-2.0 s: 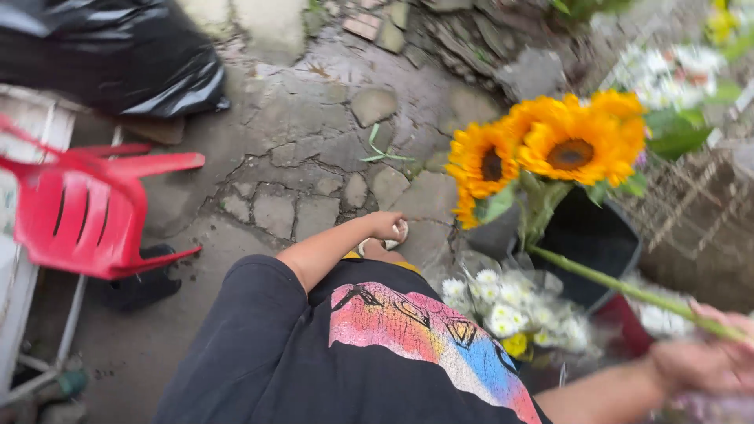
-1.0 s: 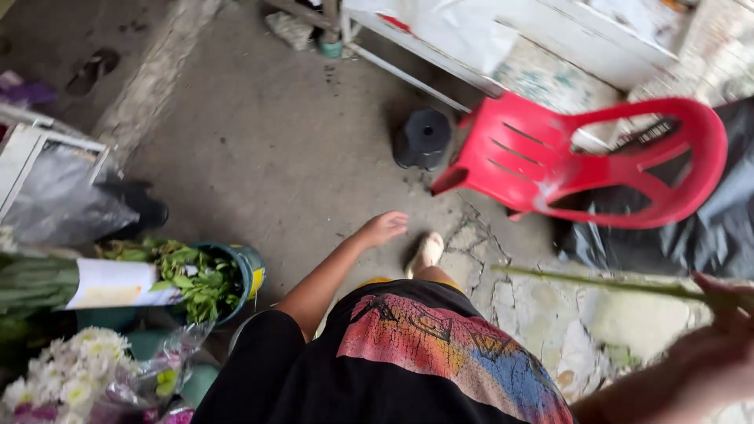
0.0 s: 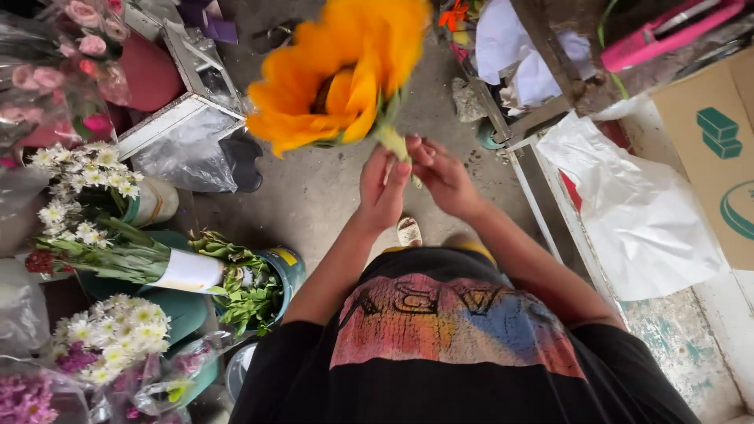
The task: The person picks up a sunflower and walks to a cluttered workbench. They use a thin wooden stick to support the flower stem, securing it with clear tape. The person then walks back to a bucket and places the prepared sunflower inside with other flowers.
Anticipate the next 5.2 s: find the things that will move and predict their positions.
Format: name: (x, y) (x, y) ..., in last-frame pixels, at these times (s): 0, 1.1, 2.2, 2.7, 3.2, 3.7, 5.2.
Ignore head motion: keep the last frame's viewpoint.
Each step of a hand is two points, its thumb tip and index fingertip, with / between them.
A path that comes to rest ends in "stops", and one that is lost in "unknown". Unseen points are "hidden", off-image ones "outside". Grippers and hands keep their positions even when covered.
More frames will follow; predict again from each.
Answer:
long-stemmed sunflower: (348, 82) outside outside outside outside outside outside
left hand: (410, 164)/(423, 144) outside outside outside outside outside outside
right hand: (409, 166)/(406, 161) outside outside outside outside outside outside

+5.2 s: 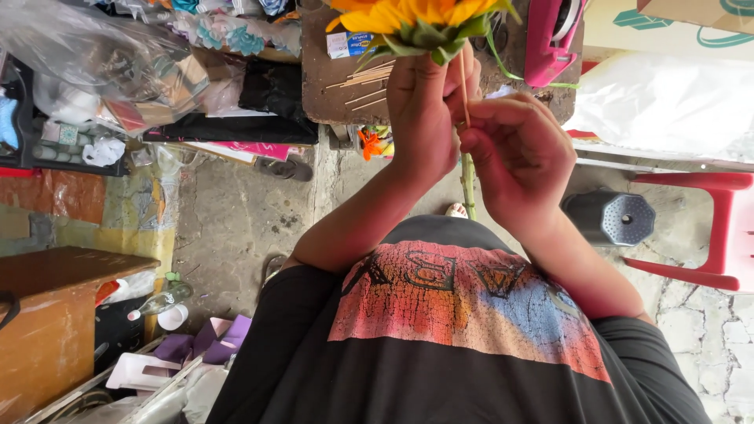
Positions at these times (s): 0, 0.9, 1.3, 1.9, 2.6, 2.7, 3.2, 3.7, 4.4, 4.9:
long-stemmed sunflower: (424, 26) (380, 46) (370, 55) (487, 88) (570, 98) (561, 92) (522, 33) (513, 48) (506, 80) (495, 71)
thin wooden stick: (464, 87) (436, 129) (430, 131) (514, 159) (615, 180) (608, 170) (574, 113) (547, 92) hidden hidden
left hand: (439, 40)/(439, 94) (419, 70)/(424, 93) (400, 86)/(414, 89) (507, 117)/(517, 131) (612, 127)/(620, 134) (598, 119)/(609, 126) (547, 51)/(557, 64) (550, 137)/(542, 133) (547, 46)/(540, 53) (613, 41)/(607, 60)
right hand: (468, 133)/(472, 111) (456, 176)/(435, 154) (448, 153)/(433, 156) (536, 186)/(513, 201) (617, 193)/(596, 207) (615, 184)/(597, 197) (578, 128)/(564, 148) (581, 116)/(572, 131) (577, 119)/(576, 133) (569, 108)/(584, 119)

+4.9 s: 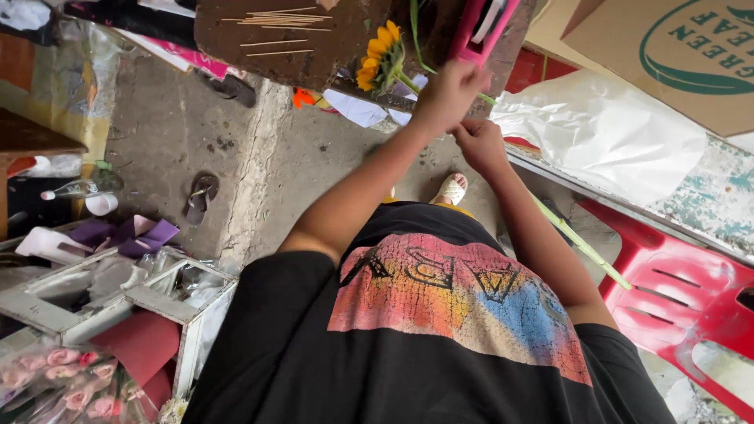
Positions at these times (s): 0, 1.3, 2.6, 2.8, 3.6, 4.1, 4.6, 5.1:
long-stemmed sunflower: (385, 62) (371, 68) (379, 72) (374, 85) (394, 75) (453, 40) (388, 73) (422, 45)
thin wooden stick: hidden (407, 108) (414, 116) (408, 125) (428, 122) (480, 99) hidden hidden
left hand: (488, 74)/(482, 92) (436, 134)/(438, 138) (436, 151)/(440, 146) (444, 106)/(448, 80) (464, 98)/(463, 101) (426, 149)/(426, 150) (491, 104)/(488, 117) (479, 139)/(493, 141)
right hand: (454, 128)/(461, 145) (442, 134)/(439, 149) (442, 144)/(439, 131) (437, 153)/(435, 141) (453, 151)/(451, 143) (495, 133)/(497, 128) (452, 149)/(452, 139) (472, 144)/(474, 136)

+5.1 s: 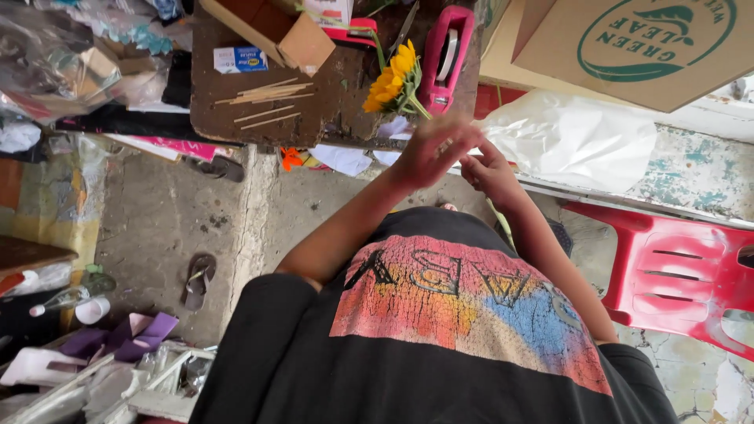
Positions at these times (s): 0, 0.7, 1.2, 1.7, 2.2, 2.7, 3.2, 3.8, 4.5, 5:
long-stemmed sunflower: (398, 82) (398, 97) (409, 87) (401, 98) (382, 103) (399, 100) (397, 94) (377, 116) (382, 114) (360, 120)
thin wooden stick: hidden (442, 144) (444, 128) (436, 137) (428, 147) (436, 137) (433, 131) (421, 145) (417, 153) (406, 155)
strip of clear tape: hidden hidden (473, 154) (463, 159) (457, 167) (466, 157) (461, 156) (451, 165) hidden hidden
left hand: (471, 139)/(483, 139) (462, 154)/(462, 152) (479, 148)/(473, 164) (452, 136)/(476, 147) (458, 157)/(462, 154) (467, 157)/(460, 168) (451, 146)/(466, 149) (444, 181)/(448, 152) (445, 169)/(446, 163) (433, 171)/(430, 154)
right hand: (461, 155)/(460, 148) (476, 172)/(476, 167) (476, 164)/(484, 158) (470, 170)/(475, 164) (462, 176)/(465, 170) (471, 166)/(478, 160) (468, 162)/(475, 157) (457, 174)/(464, 168) (448, 179)/(443, 178) (435, 171)/(441, 195)

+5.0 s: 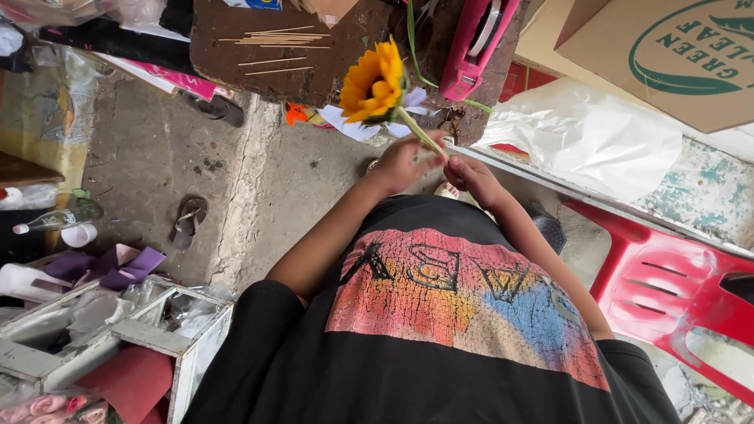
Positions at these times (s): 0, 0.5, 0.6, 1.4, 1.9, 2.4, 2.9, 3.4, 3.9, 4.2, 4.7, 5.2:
long-stemmed sunflower: (377, 87) (364, 105) (364, 111) (354, 102) (363, 104) (368, 101) (389, 63) (470, 17) (409, 62) (410, 57) (419, 42) (393, 63)
thin wooden stick: (421, 134) (414, 133) (413, 133) (403, 132) (411, 137) (415, 139) (431, 110) (505, 79) (487, 87) (476, 93) (457, 102) (437, 113)
strip of clear tape: hidden hidden hidden (448, 116) (454, 131) (452, 132) (459, 120) hidden hidden hidden (488, 130) (475, 140)
left hand: (448, 160)/(447, 139) (469, 60)/(463, 74) (468, 60)/(467, 67) (429, 166)/(427, 166) (446, 148)/(433, 110) (462, 101)/(472, 89) (462, 105)/(463, 111) (449, 158)/(446, 164) (538, 87)/(538, 98) (541, 59)/(534, 85) (476, 127)/(470, 130) (480, 137)/(477, 130)
right hand: (449, 156)/(450, 183) (443, 144)/(457, 165) (444, 145)/(458, 167) (440, 145)/(446, 167) (448, 151)/(458, 176) (449, 158)/(453, 184) (463, 137)/(462, 165) (529, 119)/(522, 141) (484, 142)/(497, 162) (486, 144)/(498, 162) (495, 139)/(496, 155) (480, 151)/(490, 141)

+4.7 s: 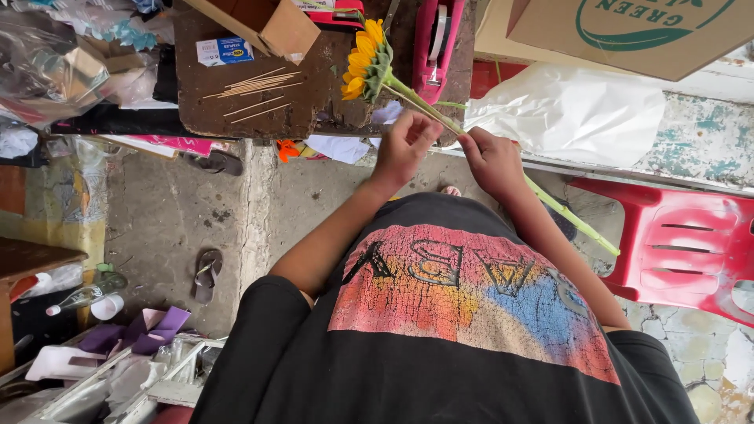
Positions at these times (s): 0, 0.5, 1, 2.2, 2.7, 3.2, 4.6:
long-stemmed sunflower: (371, 64) (351, 87) (353, 74) (373, 82) (375, 85) (358, 84) (336, 98)
thin wooden stick: (419, 108) (402, 122) (405, 117) (415, 115) (423, 125) (411, 125) (393, 132)
strip of clear tape: (452, 127) (443, 139) (444, 136) hidden hidden (446, 143) (431, 144)
left hand: (438, 126)/(434, 131) (447, 135)/(444, 130) (437, 146)/(433, 116) (452, 124)/(459, 140) (427, 152)/(431, 156) (455, 141)/(458, 136) (426, 147)/(419, 112)
right hand: (462, 134)/(469, 149) (449, 148)/(456, 137) (454, 142)/(453, 134) (461, 156)/(464, 149) (458, 150)/(461, 142) (456, 151)/(457, 145) (444, 151)/(444, 142)

